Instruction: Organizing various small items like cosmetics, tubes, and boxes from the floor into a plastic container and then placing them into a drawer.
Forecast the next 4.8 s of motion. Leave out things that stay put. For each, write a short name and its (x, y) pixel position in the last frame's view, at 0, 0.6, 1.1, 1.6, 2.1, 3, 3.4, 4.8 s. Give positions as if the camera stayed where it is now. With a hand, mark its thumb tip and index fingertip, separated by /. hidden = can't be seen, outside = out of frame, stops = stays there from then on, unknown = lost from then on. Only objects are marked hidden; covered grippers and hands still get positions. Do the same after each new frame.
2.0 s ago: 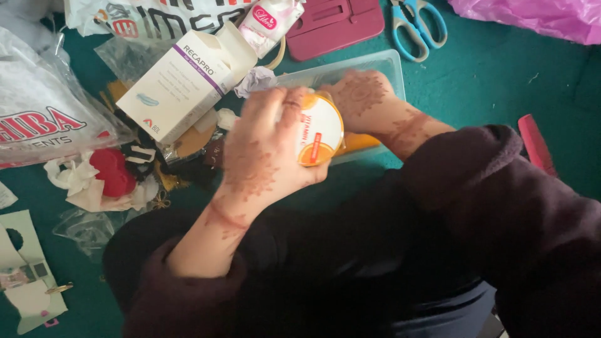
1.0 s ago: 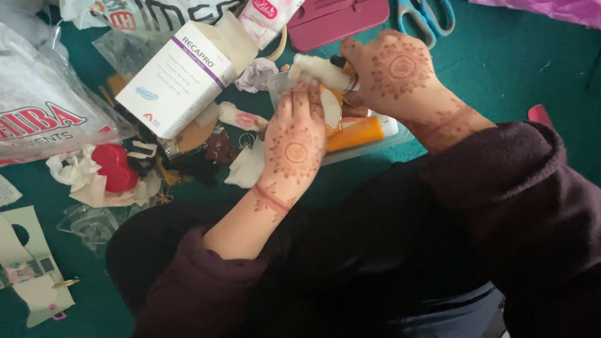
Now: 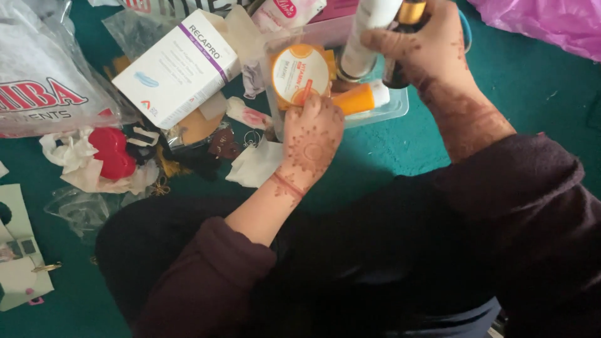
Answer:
white spray bottle: (368, 33) (338, 34) (341, 28) (346, 51) (326, 21) outside (299, 21) (366, 66)
dark dropper bottle with gold collar: (402, 45) (359, 57) (372, 67) (414, 55) hidden hidden hidden (421, 47)
left hand: (331, 109)/(330, 115) (329, 121)/(333, 128) (352, 29)/outside (355, 63)/outside (341, 36)/outside (292, 23)/outside (327, 35)/outside (363, 72)/(353, 52)
right hand: (363, 36)/(390, 19) (321, 50)/(353, 16) (344, 70)/(360, 44) (388, 43)/(395, 21) (326, 86)/(349, 57) (339, 82)/(343, 89) (337, 90)/(336, 85) outside/(387, 19)

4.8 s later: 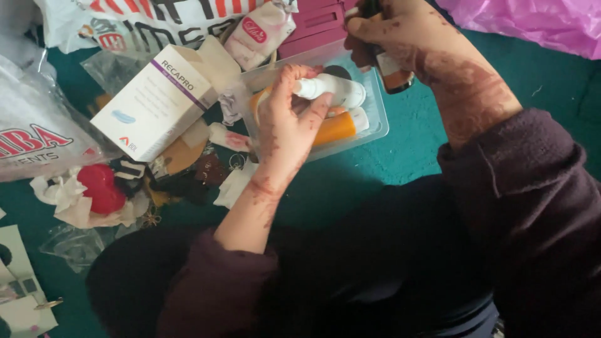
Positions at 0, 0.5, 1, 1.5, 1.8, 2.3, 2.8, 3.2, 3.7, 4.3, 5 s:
white spray bottle: (332, 90) (343, 105) (273, 81) (223, 36) (261, 38) (273, 42) (282, 40) (257, 34) (256, 33) (270, 25) (334, 61)
dark dropper bottle with gold collar: (390, 64) (386, 69) (336, 74) (325, 100) (326, 107) (320, 114) (335, 97) (330, 89) (317, 100) (326, 103) (332, 110)
slim brown cosmetic bottle: hidden hidden (359, 84) hidden hidden hidden hidden (360, 34) hidden hidden hidden
left hand: (330, 96)/(318, 78) (334, 131)/(330, 105) (253, 92)/(243, 64) (180, 53)/(171, 28) (218, 57)/(211, 32) (231, 56)/(230, 32) (235, 58)/(235, 31) (217, 45)/(219, 21) (216, 43)/(218, 16) (221, 49)/(224, 21) (284, 92)/(290, 67)
right hand: (349, 22)/(352, 40) (343, 31)/(349, 54) (313, 56)/(320, 48) (302, 77)/(306, 75) (317, 87)/(340, 96) (313, 119)/(323, 104) (355, 85)/(345, 75) (337, 59)/(344, 38) (311, 73)/(320, 82) (348, 95)/(344, 89) (364, 98)/(352, 67)

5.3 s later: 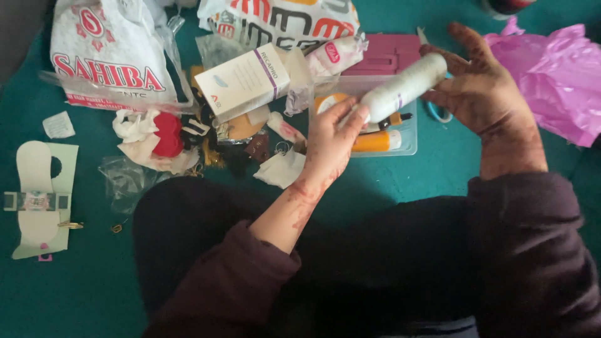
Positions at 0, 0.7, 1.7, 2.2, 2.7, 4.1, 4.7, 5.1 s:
white spray bottle: (402, 88) (474, 105) (527, 160) (365, 98) hidden hidden (461, 113) (461, 113)
clear plastic container: (364, 116) (364, 116) (364, 116) (364, 116) (364, 116) (363, 122) (381, 128) (384, 123)
white Recapro carton: (246, 82) (246, 82) (316, 86) (345, 81) (173, 24) (423, 38) (406, 35) (406, 35)
cream masking tape roll: hidden hidden hidden hidden hidden (313, 65) (316, 67) (338, 39)
pink and white Lilac packet: (334, 55) (334, 55) (334, 55) (334, 55) (334, 55) (334, 55) (348, 65) (344, 42)
left hand: (364, 110)/(358, 97) (345, 134)/(342, 108) (325, 109)/(284, 54) (340, 120)/(306, 66) (229, 76)/(134, 34) (309, 112)/(308, 114) (324, 125)/(324, 125) (343, 144)/(338, 144)
right hand: (440, 89)/(451, 29) (452, 105)/(469, 92) outside (389, 104)/(400, 93) unknown

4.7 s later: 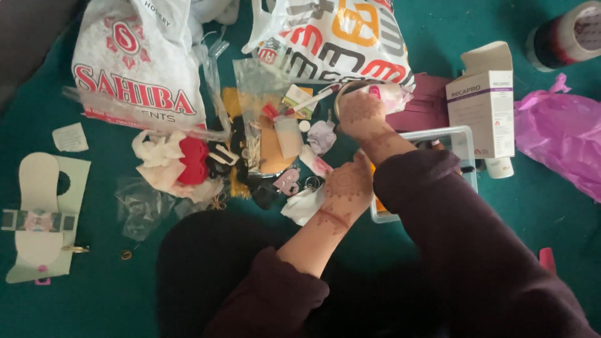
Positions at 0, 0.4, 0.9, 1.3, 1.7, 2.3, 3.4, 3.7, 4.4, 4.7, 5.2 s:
clear plastic container: (424, 174) (426, 170) (427, 169) (425, 167) (420, 164) (404, 166) outside outside outside (492, 242) (438, 200)
cream masking tape roll: (355, 96) (408, 87) (458, 154) (434, 147) (403, 132) (402, 129) (553, 254) stops
pink and white Lilac packet: (387, 96) (406, 83) (409, 110) stops
left hand: (367, 165)/(363, 162) (384, 186)/(375, 183) (366, 170)/(362, 167) (367, 173)/(362, 164) (366, 168)/(362, 168) (369, 169)/(355, 143) (481, 301)/(448, 237) outside outside/(494, 240) (444, 248)/(405, 182) (386, 201)/(373, 159)
right hand: (340, 123)/(349, 109) (430, 84)/(427, 74) (472, 169)/(467, 155) (444, 145)/(439, 137) (406, 125)/(404, 118) (411, 137)/(418, 112) outside outside (482, 301)/(491, 293) (496, 300)/(509, 291) outside

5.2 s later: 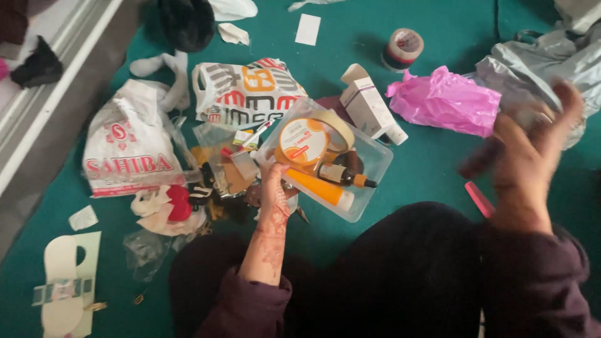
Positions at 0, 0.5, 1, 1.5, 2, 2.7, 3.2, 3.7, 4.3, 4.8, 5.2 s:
clear plastic container: (324, 160) (328, 184) (325, 181) (325, 181) (325, 181) (325, 181) (325, 181) (325, 181) (325, 181) (322, 179) (320, 171)
orange tube with white cap: (319, 188) (319, 188) (319, 188) (311, 176) (305, 167) (267, 178) (270, 177) (297, 165) (312, 156) (304, 172) (304, 172)
dark perfume bottle: (498, 146) (336, 177) (344, 183) hidden hidden (330, 199) stops
left hand: (285, 166)/(277, 150) (302, 174)/(297, 154) (320, 200)/(312, 189) (314, 176)/(307, 160) (299, 181)/(291, 175) (289, 195)/(270, 192) (296, 197)/(275, 191) (311, 194)/(291, 180) (314, 185)/(304, 163) (307, 181)/(300, 187) (290, 161)/(289, 164)
right hand: (496, 129)/(537, 93) (330, 146)/(340, 118) (317, 163)/(320, 140) (307, 165)/(302, 157) (310, 157)/(307, 152) (290, 139)/(294, 134) (294, 165)/(300, 156) (314, 148)/(314, 137) (324, 144)/(321, 138) (348, 181)/(344, 181) (342, 173)/(343, 144)

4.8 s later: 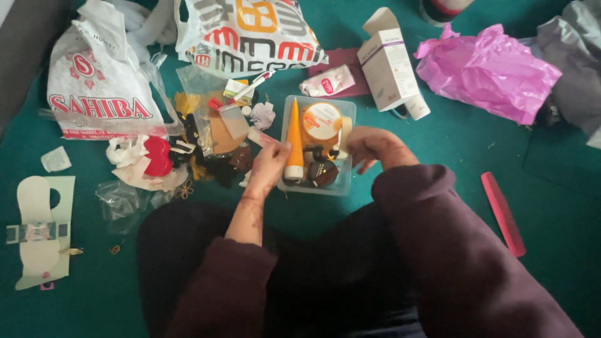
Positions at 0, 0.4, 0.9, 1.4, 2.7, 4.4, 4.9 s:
clear plastic container: (316, 146) (310, 141) (404, 169) outside hidden hidden hidden
left hand: (299, 146)/(293, 151) (275, 124)/(276, 126) unknown
right hand: (346, 152)/(342, 150) (336, 147)/(344, 110) (479, 236)/outside outside unknown

